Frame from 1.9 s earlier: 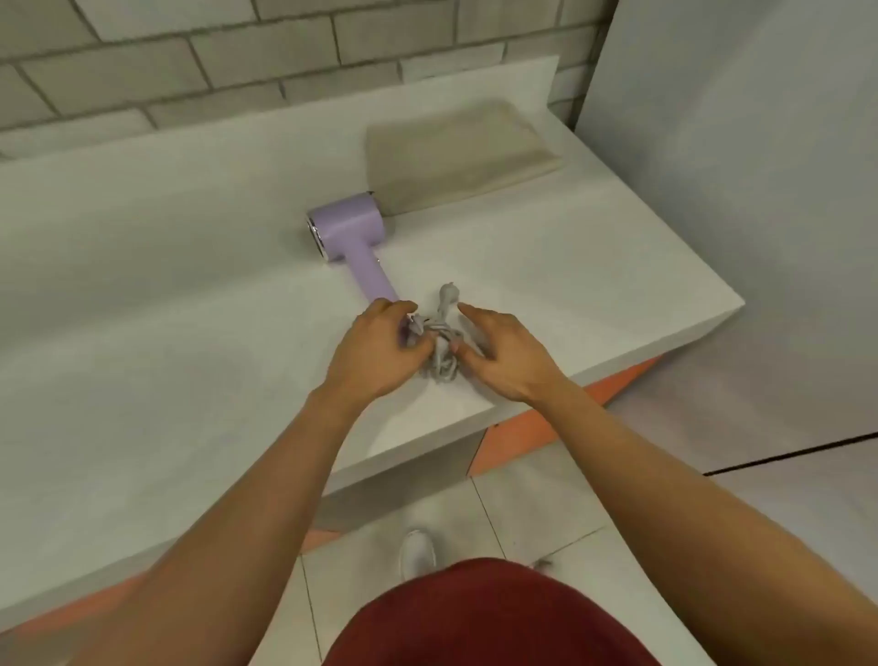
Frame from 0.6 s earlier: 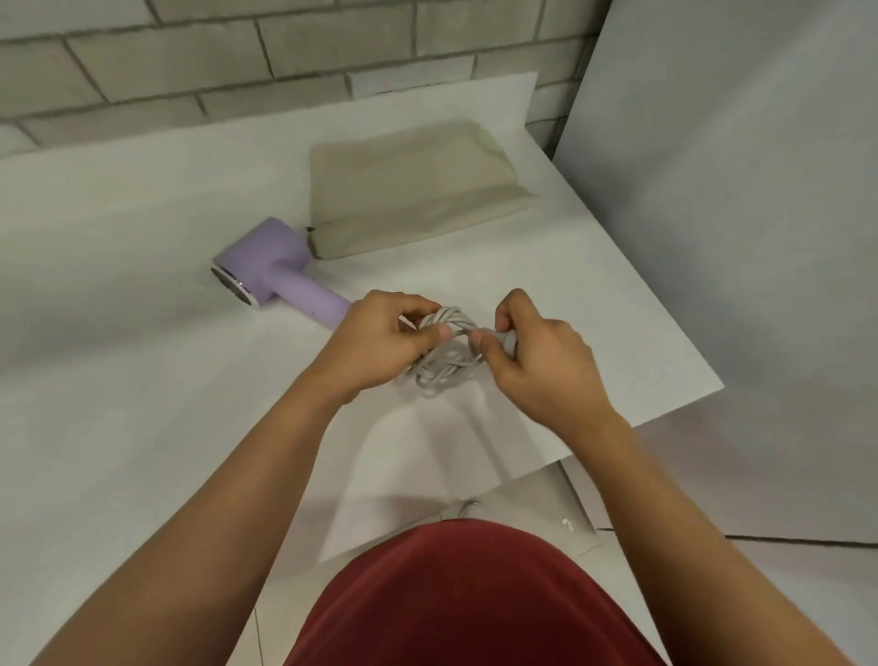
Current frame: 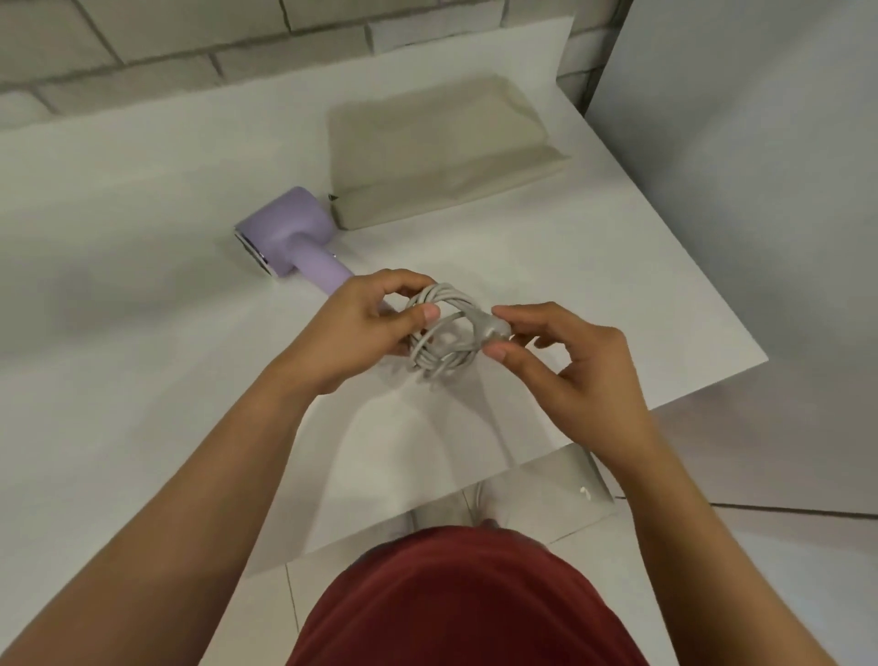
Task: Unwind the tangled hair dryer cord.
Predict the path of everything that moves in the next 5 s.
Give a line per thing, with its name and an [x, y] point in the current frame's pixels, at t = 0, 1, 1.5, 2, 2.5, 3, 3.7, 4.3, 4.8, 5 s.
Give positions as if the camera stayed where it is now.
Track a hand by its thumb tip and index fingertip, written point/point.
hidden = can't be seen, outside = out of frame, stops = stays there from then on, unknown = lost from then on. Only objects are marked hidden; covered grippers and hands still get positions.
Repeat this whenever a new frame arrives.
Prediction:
purple hair dryer with grey cord: [313, 260] [296, 273] [308, 281] [300, 276] [339, 291] [334, 270] [318, 279] [306, 280] stops
left hand: [434, 307]/[441, 292] [449, 340]/[459, 309] [434, 310]/[435, 314] [410, 292]/[417, 273] [380, 443]/[396, 411] [468, 380]/[470, 276] [431, 373]/[470, 295] [438, 343]/[454, 300] [419, 311]/[448, 300] [414, 310]/[462, 314]
right hand: [495, 343]/[496, 314] [473, 368]/[490, 320] [474, 349]/[483, 347] [490, 351]/[488, 377] [500, 339]/[503, 331] [512, 320]/[514, 304] [496, 304]/[496, 280] [474, 299]/[485, 301] [527, 299]/[512, 288] [534, 297]/[511, 287]

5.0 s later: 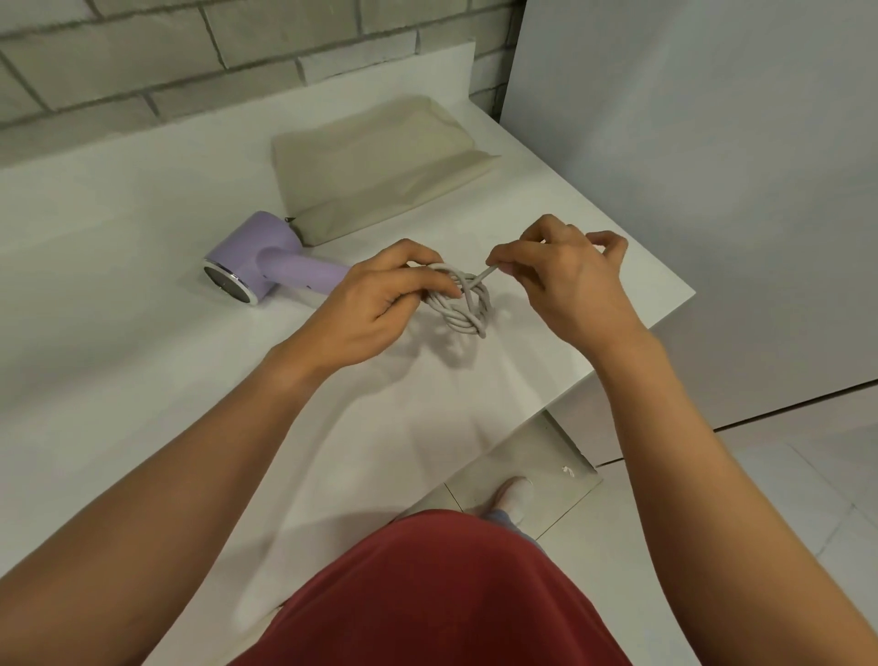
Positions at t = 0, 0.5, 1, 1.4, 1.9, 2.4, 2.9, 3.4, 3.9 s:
purple hair dryer with grey cord: [302, 272] [292, 270] [285, 264] [288, 262] stops
left hand: [411, 288]/[455, 282] [453, 287]/[441, 264] [451, 281]/[446, 237] [444, 250]/[430, 230] [452, 262]/[444, 257] [445, 264]/[429, 243] [442, 287]/[431, 246] [450, 285]/[444, 278] [438, 283]/[434, 275]
right hand: [511, 259]/[489, 255] [512, 287]/[492, 281] [474, 276]/[462, 265] [479, 252]/[455, 235] [481, 254]/[458, 250] [475, 249]/[457, 251] [487, 256]/[470, 248] [485, 242]/[466, 240] [483, 249]/[464, 253]

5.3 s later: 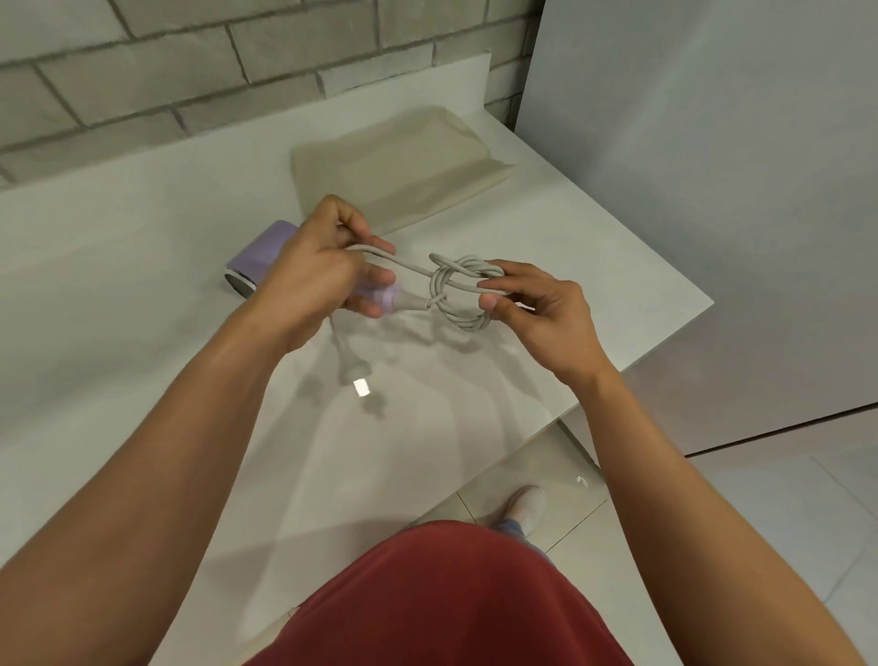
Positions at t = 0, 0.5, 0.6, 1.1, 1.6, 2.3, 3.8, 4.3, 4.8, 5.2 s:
purple hair dryer with grey cord: [272, 253] [315, 294] [321, 298] [319, 306] [326, 312] [314, 308] [302, 307] [294, 293] [296, 284] [296, 280]
left hand: [371, 273]/[365, 242] [386, 342]/[389, 321] [381, 332]/[391, 329] [375, 373]/[372, 353] [433, 394]/[430, 406] [419, 403]/[415, 381] [379, 412]/[386, 378] [364, 371]/[373, 336] [364, 352]/[353, 302] [387, 340]/[360, 301]
right hand: [486, 300]/[478, 286] [486, 350]/[478, 336] [485, 355]/[482, 344] [473, 366]/[488, 340] [468, 377]/[473, 336] [459, 353]/[450, 338] [424, 361]/[393, 338] [428, 385]/[437, 369] [428, 362]/[434, 353] [422, 335]/[425, 339]

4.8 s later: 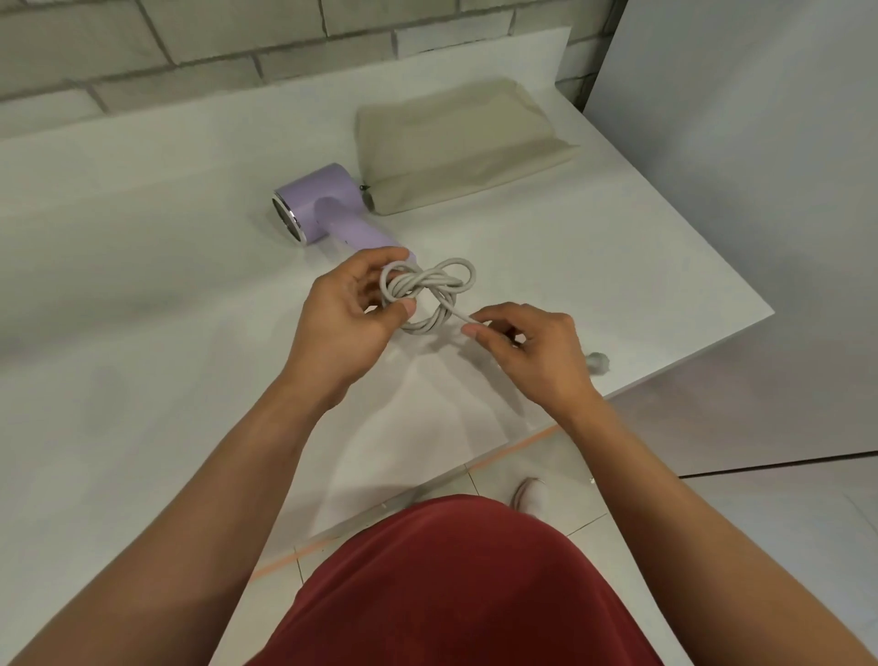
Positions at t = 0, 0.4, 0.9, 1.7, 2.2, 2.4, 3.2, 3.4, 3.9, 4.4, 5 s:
purple hair dryer with grey cord: [354, 231] [355, 227] [366, 227] [360, 207] [374, 205] [378, 207] [371, 220] [361, 217] [359, 213] [366, 223] [355, 206]
left hand: [410, 305]/[406, 255] [433, 298]/[412, 258] [463, 315]/[440, 258] [449, 256]/[430, 254] [440, 216]/[432, 235] [441, 225]/[434, 250] [397, 273]/[411, 263] [426, 274]/[460, 234] [429, 253]/[426, 253] [458, 262]/[447, 259] [426, 224]/[425, 243]
right hand: [469, 326]/[476, 319] [468, 298]/[470, 302] [484, 301]/[487, 249] [478, 289]/[503, 277] [495, 272]/[500, 260] [491, 275]/[502, 260] [487, 304]/[483, 292] [483, 297]/[481, 287] [485, 291]/[488, 289] [482, 294]/[489, 292] [488, 271]/[474, 250]

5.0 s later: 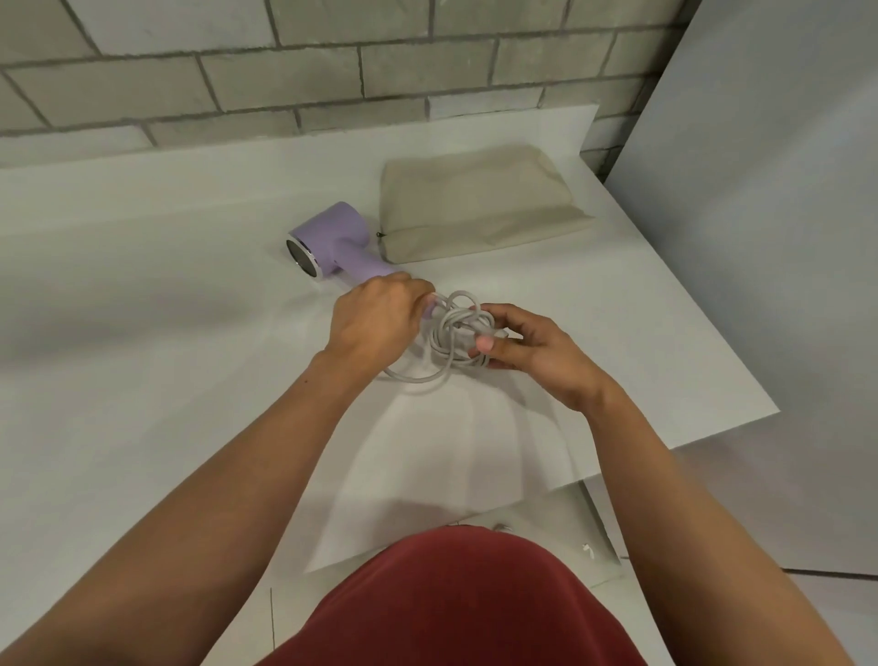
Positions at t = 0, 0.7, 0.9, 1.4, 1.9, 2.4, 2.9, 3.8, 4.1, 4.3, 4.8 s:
purple hair dryer with grey cord: [359, 262] [366, 269] [366, 271] [367, 273] [373, 278] [378, 282] [377, 287] [377, 291] [372, 287] [371, 286] [372, 275]
left hand: [426, 286]/[423, 302] [452, 314]/[446, 319] [442, 315]/[445, 322] [410, 307]/[420, 320] [357, 298]/[369, 310] [375, 345]/[370, 331] [412, 391]/[441, 365] [432, 388]/[435, 399] [425, 366]/[436, 357] [465, 339]/[459, 352] [465, 326]/[466, 323]
right hand: [480, 339]/[471, 315] [470, 351]/[478, 335] [464, 356]/[472, 339] [471, 344]/[464, 339] [492, 323]/[477, 332] [502, 343]/[490, 327] [488, 368]/[492, 352] [485, 381]/[483, 373] [497, 373]/[491, 360] [495, 375]/[490, 356] [507, 372]/[490, 346]

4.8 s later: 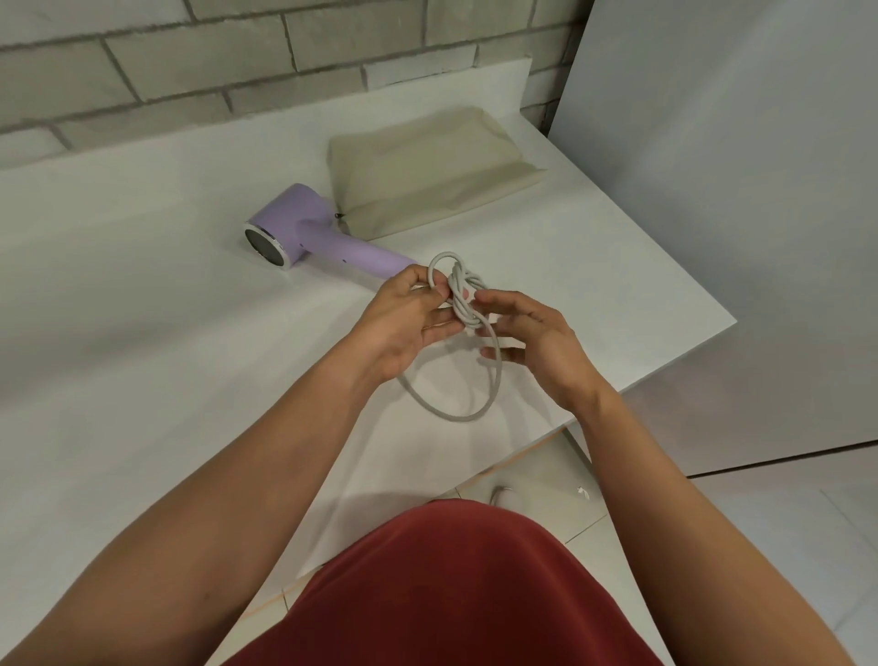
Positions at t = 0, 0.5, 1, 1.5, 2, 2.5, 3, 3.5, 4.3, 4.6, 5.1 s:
purple hair dryer with grey cord: [346, 250] [348, 241] [334, 247] [332, 239] [339, 244] [342, 243] [330, 235] [330, 238] [323, 234] [319, 231] [324, 243]
left hand: [448, 286]/[449, 284] [458, 272]/[459, 269] [406, 296]/[436, 257] [396, 267]/[406, 272] [412, 268]/[421, 272] [407, 264]/[418, 271] [404, 248]/[415, 262] [412, 242]/[424, 261] [415, 232]/[421, 255] [427, 226]/[431, 250] [411, 250]/[421, 273]
right hand: [496, 325]/[475, 303] [471, 309]/[471, 287] [443, 251]/[447, 207] [449, 229]/[439, 225] [456, 252]/[453, 264] [497, 221]/[487, 225] [494, 224]/[486, 223] [455, 271]/[434, 257] [495, 229]/[493, 239] [456, 248]/[432, 240] [477, 208]/[487, 229]

